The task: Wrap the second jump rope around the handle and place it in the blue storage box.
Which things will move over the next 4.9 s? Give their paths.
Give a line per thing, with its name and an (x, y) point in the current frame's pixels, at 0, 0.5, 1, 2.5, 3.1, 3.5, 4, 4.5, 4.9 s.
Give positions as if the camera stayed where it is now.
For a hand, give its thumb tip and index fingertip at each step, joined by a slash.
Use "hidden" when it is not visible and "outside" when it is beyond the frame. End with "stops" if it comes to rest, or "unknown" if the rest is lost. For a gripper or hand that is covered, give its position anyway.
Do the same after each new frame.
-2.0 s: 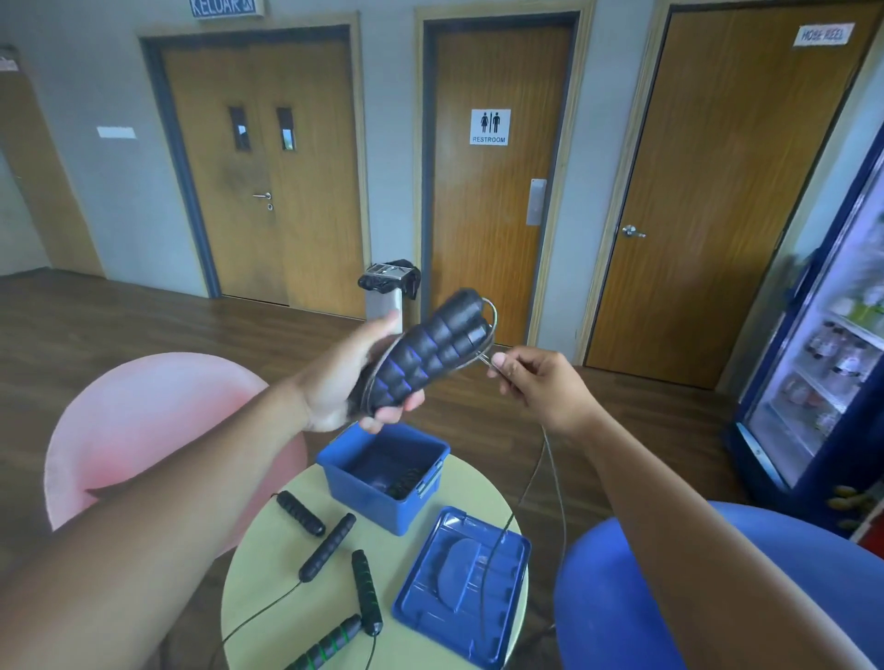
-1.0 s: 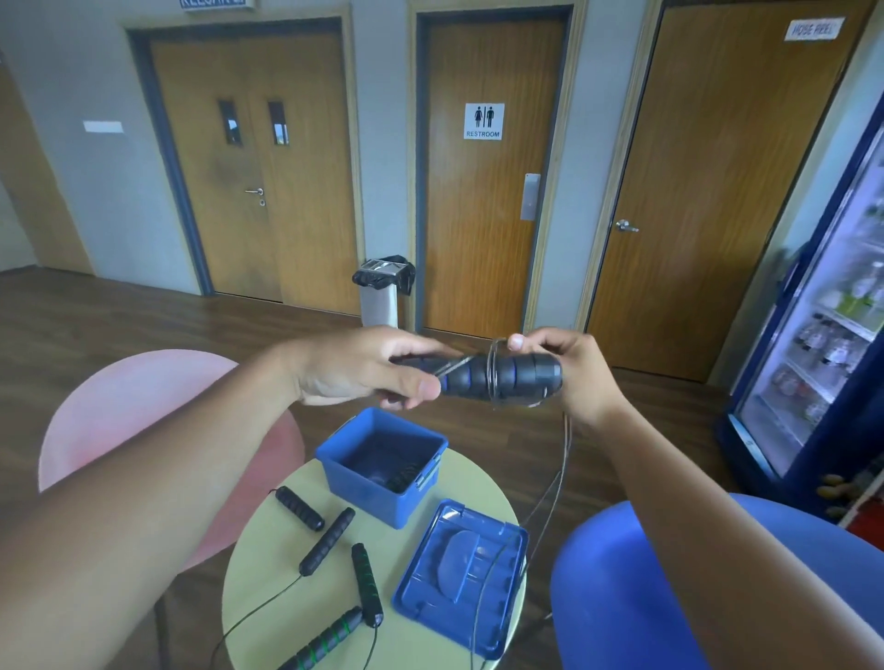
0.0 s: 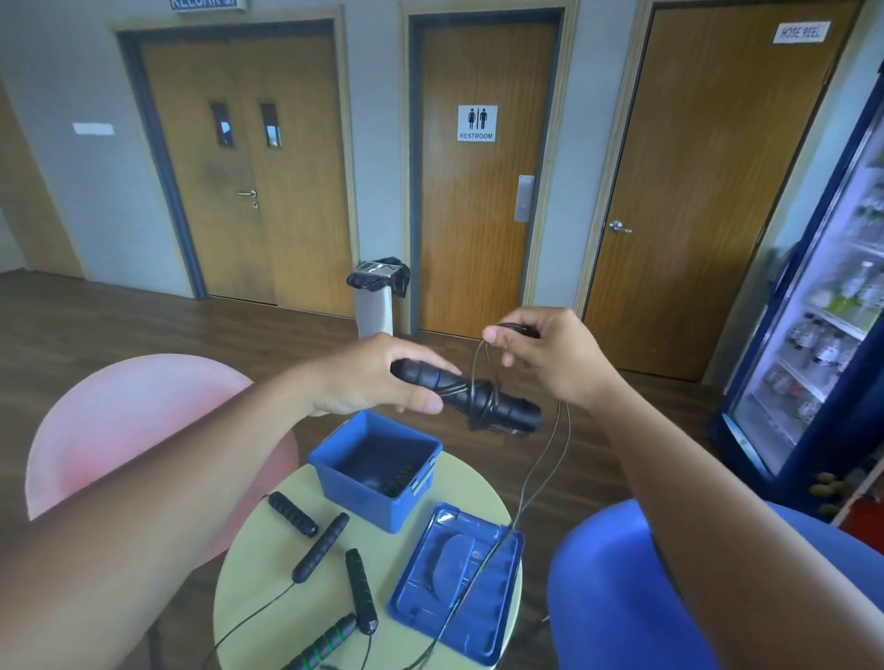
black jump rope with blue-striped handles: (466, 395) (452, 290) (430, 342) (417, 307) (465, 384) (444, 300) (416, 362) (422, 374) (385, 377)
left hand: (441, 407)/(461, 377) (426, 294)/(430, 288) (416, 358)/(423, 325) (415, 331)/(413, 297) (434, 358)/(445, 355) (412, 287)/(418, 297) (409, 374)/(412, 351) (396, 373)/(410, 345) (370, 311)/(373, 315)
right hand: (483, 328)/(498, 353) (488, 336)/(461, 364) (458, 362)/(467, 387) (452, 353)/(448, 360) (477, 349)/(474, 366) (452, 358)/(436, 376) (444, 368)/(446, 377) (427, 343)/(447, 363) (390, 354)/(417, 380)

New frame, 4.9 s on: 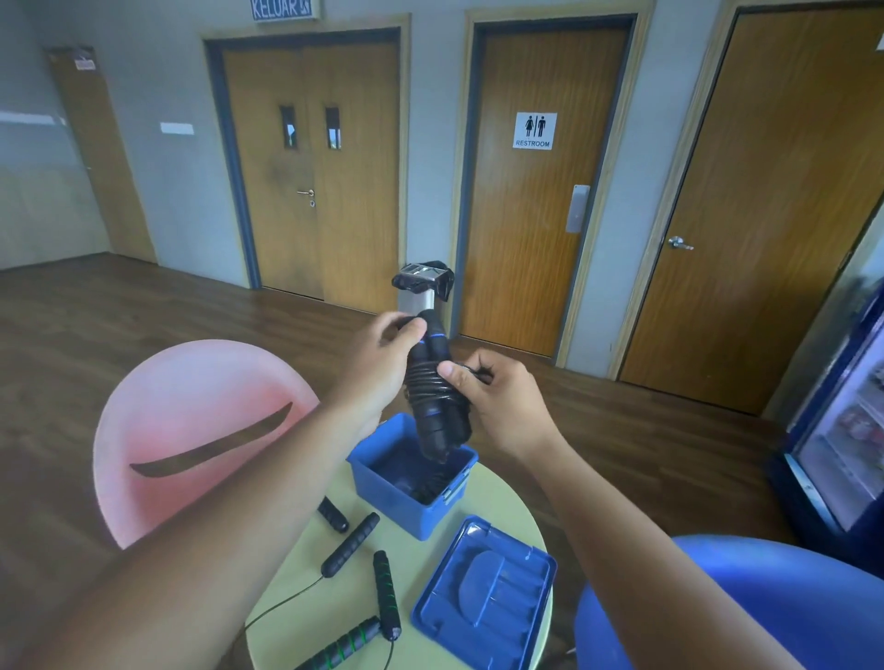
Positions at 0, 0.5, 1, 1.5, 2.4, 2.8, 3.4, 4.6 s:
black jump rope with blue-striped handles: (434, 385) (418, 391) (420, 403) (426, 411) (427, 403) (436, 402) (428, 398) (433, 418)
left hand: (424, 317)/(426, 322) (420, 321)/(428, 334) (443, 337)/(442, 366) (434, 342)/(439, 363) (441, 323)/(429, 358) (439, 317)/(434, 352) (415, 307)/(418, 341) (420, 348)/(426, 327)
right hand: (441, 363)/(466, 392) (446, 362)/(451, 359) (448, 373)/(444, 385) (468, 350)/(473, 373) (481, 337)/(479, 350) (488, 332)/(478, 347) (462, 365)/(441, 377) (448, 356)/(426, 363)

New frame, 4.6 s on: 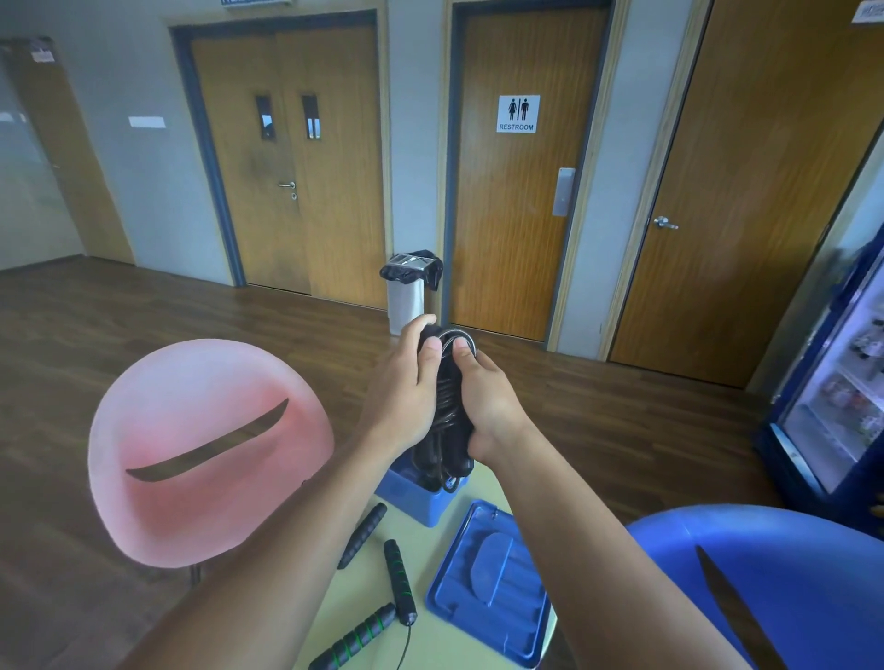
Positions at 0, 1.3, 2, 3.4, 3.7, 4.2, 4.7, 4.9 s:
black jump rope with blue-striped handles: (446, 405) (406, 415) (442, 391) (556, 408) (540, 413) (497, 425) (445, 416) (439, 420)
left hand: (430, 336)/(434, 314) (390, 344)/(399, 329) (405, 347)/(401, 366) (537, 375)/(531, 401) (519, 382)/(515, 389) (489, 414)/(486, 429) (435, 422)/(437, 422) (438, 427)/(433, 424)
right hand: (458, 342)/(435, 350) (420, 345)/(395, 359) (500, 386)/(474, 396) (599, 384)/(583, 401) (572, 389)/(564, 392) (523, 406)/(515, 403) (465, 400)/(459, 402) (453, 407)/(448, 404)

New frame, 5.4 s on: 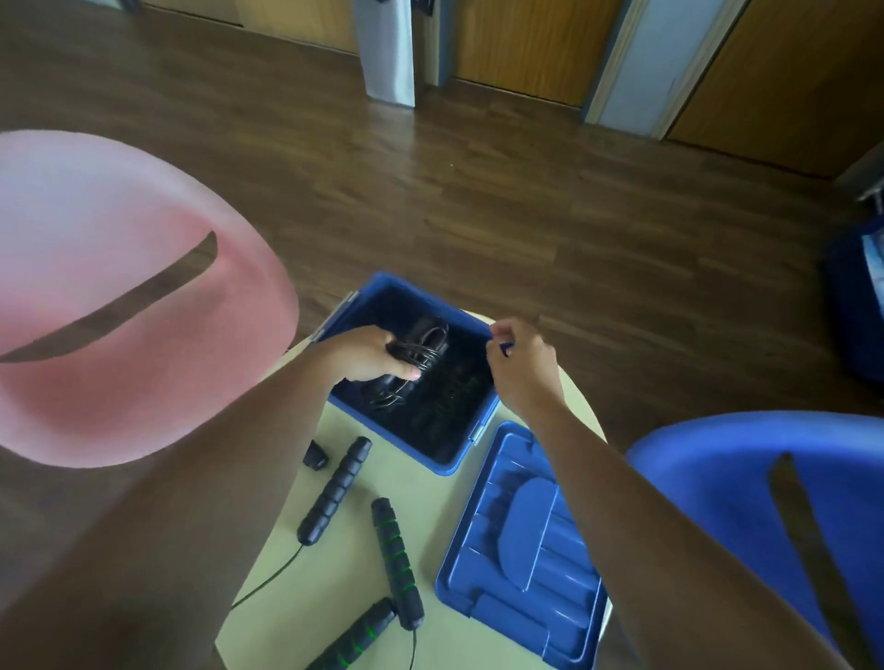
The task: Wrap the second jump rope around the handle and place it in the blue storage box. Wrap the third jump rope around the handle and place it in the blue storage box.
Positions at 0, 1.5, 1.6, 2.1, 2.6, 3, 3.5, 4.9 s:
black jump rope with blue-striped handles: (413, 362) (406, 396) stops
black jump rope with green-striped handles: (385, 601) (385, 601) (385, 601) (385, 598) (334, 620) (301, 659) outside outside
left hand: (420, 376)/(399, 375) (381, 418)/(370, 395) (367, 455)/(362, 432) outside/(341, 638) (295, 641)/(314, 628) outside outside unknown
right hand: (495, 344)/(489, 333) (460, 476)/(445, 476) (435, 525)/(429, 528) (394, 623)/(419, 603) outside outside outside unknown

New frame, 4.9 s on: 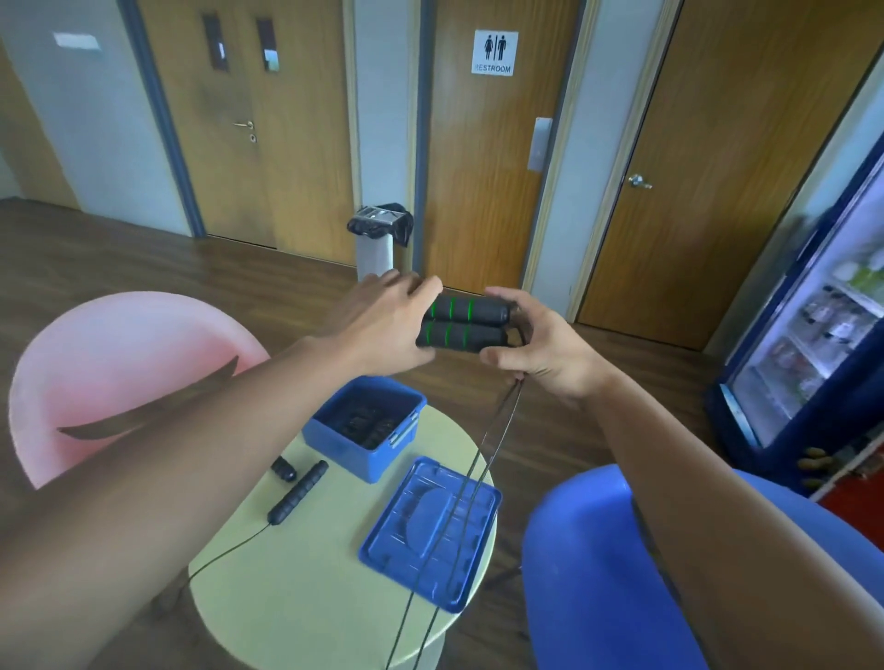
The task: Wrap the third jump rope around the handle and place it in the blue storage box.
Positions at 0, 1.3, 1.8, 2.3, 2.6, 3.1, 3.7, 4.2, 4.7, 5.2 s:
black jump rope with green-striped handles: (459, 321) (406, 308) (405, 266) (391, 338) (383, 255) (383, 314) (409, 201) (400, 284) (394, 273) (392, 226)
left hand: (431, 343)/(426, 298) (442, 303)/(436, 315) (437, 271)/(398, 289) (401, 291)/(404, 354) (383, 268)/(390, 256) (391, 339)/(395, 288) (372, 180)/(395, 207) (414, 312)/(398, 261) (357, 190)/(368, 254) (396, 212)/(375, 212)
right hand: (481, 356)/(482, 294) (455, 350)/(443, 349) (455, 382)/(456, 387) (469, 304)/(482, 321) (447, 310)/(437, 327) (443, 294)/(431, 300) (469, 247)/(442, 276) (446, 296)/(451, 324) (446, 273)/(443, 312) (427, 325)/(435, 351)

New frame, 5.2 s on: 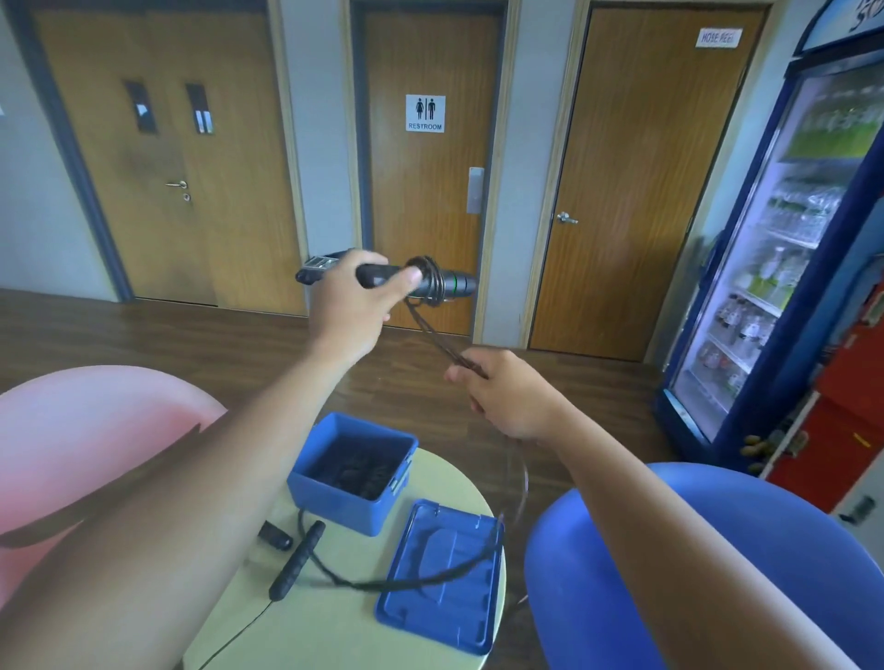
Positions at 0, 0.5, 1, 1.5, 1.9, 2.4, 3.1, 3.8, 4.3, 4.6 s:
black jump rope with green-striped handles: (418, 282) (455, 397) (432, 248) (403, 300) (452, 378) (431, 306) (436, 350) (435, 317) (426, 333) (416, 338)
left hand: (414, 269)/(389, 270) (442, 352)/(437, 359) (378, 221)/(395, 250) (409, 322)/(391, 280) (438, 361)/(445, 330) (419, 297)/(397, 279) (420, 340)/(424, 289) (402, 295)/(409, 248) (414, 280)/(402, 269) (394, 280)/(395, 264)
right hand: (451, 366)/(459, 389) (468, 326)/(497, 346) (470, 315)/(470, 379) (450, 366)/(485, 395) (467, 304)/(502, 336) (430, 348)/(446, 394) (445, 311)/(461, 322) (436, 312)/(450, 315) (433, 329)/(427, 329) (412, 328)/(431, 329)

